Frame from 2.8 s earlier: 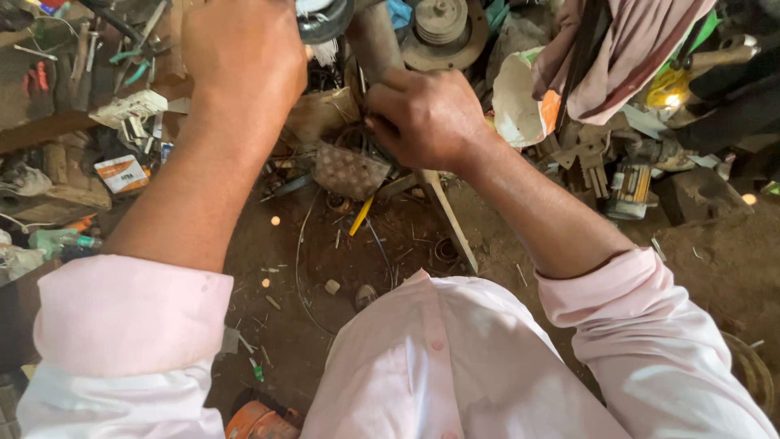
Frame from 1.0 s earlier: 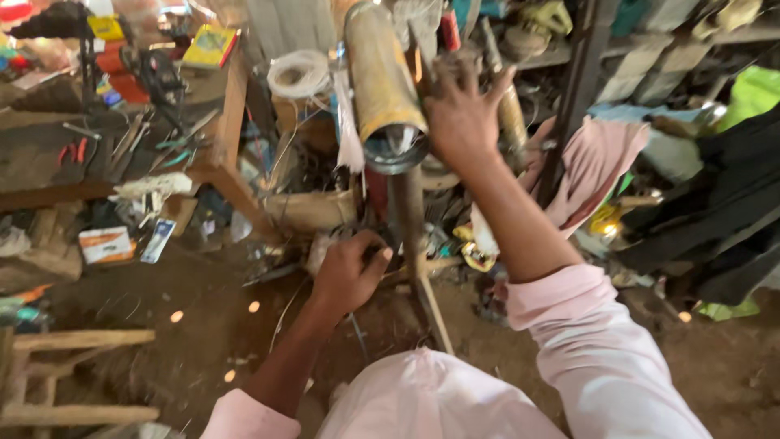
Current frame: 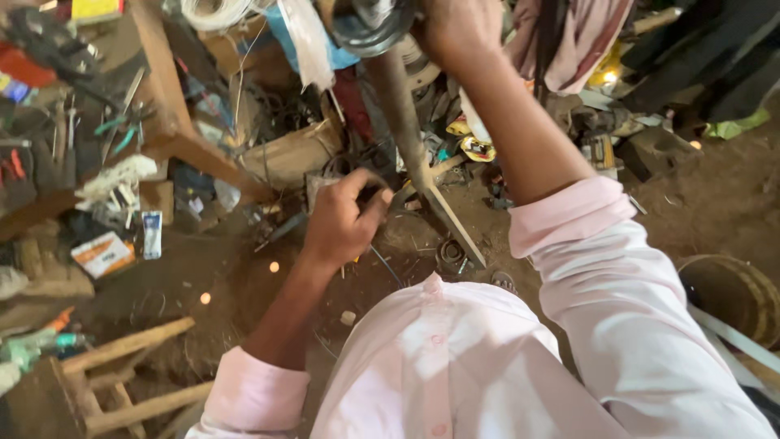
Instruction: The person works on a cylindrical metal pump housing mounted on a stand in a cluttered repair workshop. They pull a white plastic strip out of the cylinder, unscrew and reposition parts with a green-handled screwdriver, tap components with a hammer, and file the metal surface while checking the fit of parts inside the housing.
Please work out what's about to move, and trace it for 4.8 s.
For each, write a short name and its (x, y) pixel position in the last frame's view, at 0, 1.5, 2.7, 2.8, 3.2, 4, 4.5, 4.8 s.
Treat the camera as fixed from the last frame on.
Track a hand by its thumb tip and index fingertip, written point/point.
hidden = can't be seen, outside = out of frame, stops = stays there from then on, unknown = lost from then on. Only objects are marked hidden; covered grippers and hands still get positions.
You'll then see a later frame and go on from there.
green-handled screwdriver: hidden (398, 88) (447, 55) (456, 52) (431, 25) (335, 83) (359, 74) (374, 99)
left hand: (387, 192)/(382, 191) (346, 187)/(311, 147) (370, 184)/(339, 139) (373, 184)/(343, 143) (377, 182)/(346, 140) (375, 187)/(340, 144) (368, 197)/(336, 153) (369, 201)/(336, 161)
right hand: (408, 20)/(421, 3) (387, 82)/(384, 62) (451, 51)/(456, 42) (444, 49)/(455, 40) (411, 21)/(417, 9) (337, 118)/(329, 96) (353, 130)/(354, 108) (383, 102)/(374, 87)

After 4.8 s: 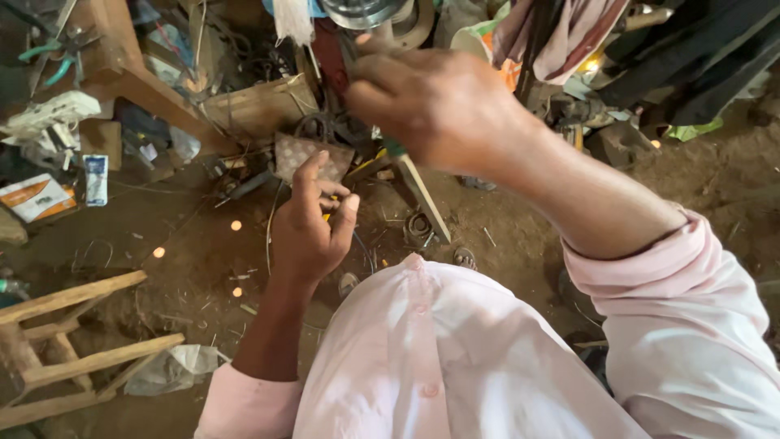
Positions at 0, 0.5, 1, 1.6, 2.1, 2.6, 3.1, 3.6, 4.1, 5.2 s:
green-handled screwdriver: (375, 110) outside outside (568, 53) outside (438, 14) (365, 67) (340, 74) (382, 13) outside
left hand: (353, 199)/(321, 154) (371, 196)/(342, 152) (385, 75)/(357, 14) (391, 20)/outside (402, 39)/outside (410, 45)/outside (412, 98)/(375, 75) (407, 145)/(381, 134) (391, 158)/(336, 109) (412, 130)/(373, 80)
right hand: (384, 113)/(377, 98) outside outside (567, 56)/(592, 15) outside (391, 5)/outside (354, 66)/(348, 57) (354, 117)/(337, 83) (367, 33)/(357, 17) outside

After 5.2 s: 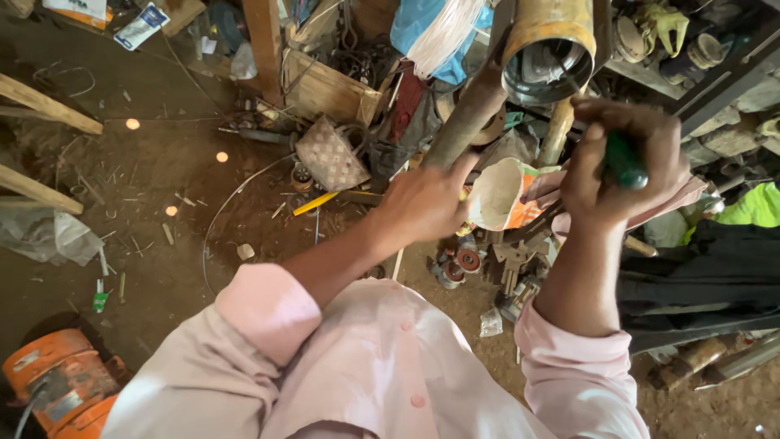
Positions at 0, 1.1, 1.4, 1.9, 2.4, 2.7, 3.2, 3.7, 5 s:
green-handled screwdriver: (609, 140) (661, 143) (641, 148) (646, 215) (689, 264) (646, 194) (635, 164) (712, 230) (713, 238)
left hand: (469, 202)/(470, 149) (515, 131)/(525, 67) (520, 111)/(519, 103) (521, 91)/(516, 93) (521, 93)/(519, 100) (531, 90)/(527, 97) (542, 85)/(540, 90) (599, 89)/(602, 91) (566, 92)/(577, 15)
right hand: (602, 117)/(608, 117) (670, 120)/(681, 129) (645, 133)/(658, 132) (643, 207)/(644, 206) (653, 316)/(643, 268) (645, 187)/(646, 184) (627, 150)/(642, 145) (684, 333)/(696, 235) (681, 291)/(710, 235)

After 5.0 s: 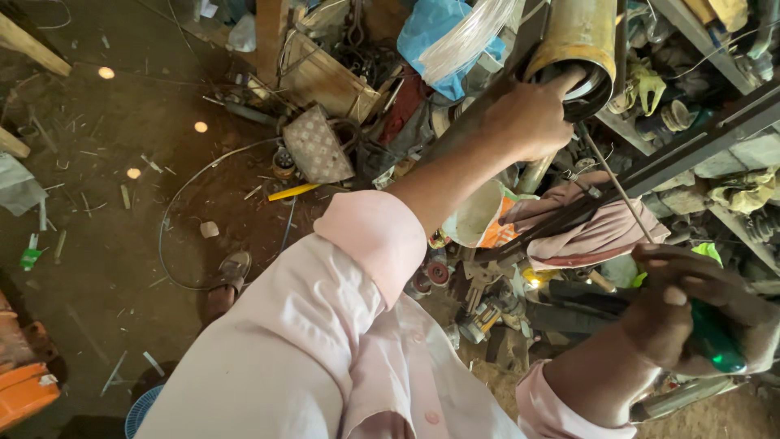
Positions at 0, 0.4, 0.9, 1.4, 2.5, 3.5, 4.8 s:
green-handled screwdriver: (676, 280) (673, 289) (655, 292) (639, 289) (638, 296) (583, 152) (618, 178)
left hand: (561, 124)/(581, 56) (553, 125)/(554, 111) (532, 108)/(526, 105) (519, 124)/(530, 91) (511, 120)/(505, 107) (523, 111)/(518, 120) (519, 125)/(513, 129)
right hand: (641, 327)/(674, 277) (614, 327)/(655, 281) (661, 292)/(671, 286) (646, 285)/(649, 288) (641, 287)/(642, 289) (582, 128)/(575, 126) (639, 162)/(602, 152)

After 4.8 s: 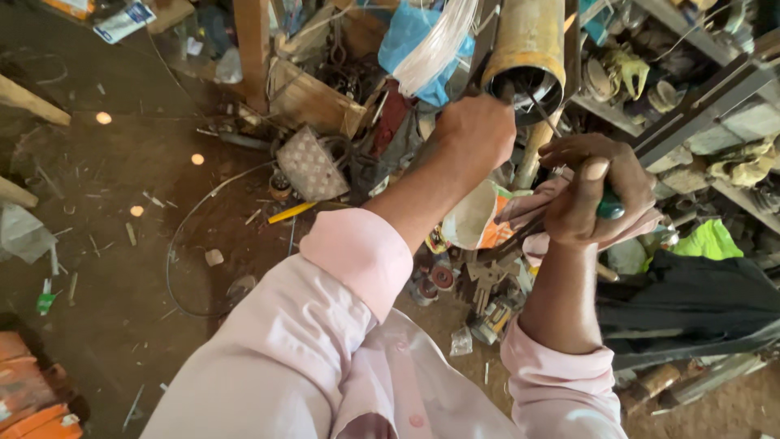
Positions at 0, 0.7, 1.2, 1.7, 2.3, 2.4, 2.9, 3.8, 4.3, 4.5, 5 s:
green-handled screwdriver: (585, 173) (534, 188) (556, 135) (574, 194) (575, 166) (577, 168) (597, 222) (576, 170) (580, 149) (585, 151) (587, 154)
left hand: (496, 127)/(492, 131) (501, 117)/(501, 111) (493, 133)/(489, 133) (495, 150)/(479, 84) (508, 128)/(505, 132) (508, 126)/(511, 104) (518, 126)/(504, 79) (506, 144)/(493, 138) (520, 138)/(493, 77) (532, 132)/(499, 126) (514, 135)/(501, 128)
right hand: (601, 157)/(569, 149) (537, 186)/(526, 170) (555, 90)/(537, 92) (588, 180)/(562, 173) (601, 155)/(569, 146) (610, 167)/(577, 154) (627, 244)/(600, 217) (587, 147)/(564, 144) (598, 113)/(564, 119) (606, 110)/(567, 113) (601, 118)/(564, 121)

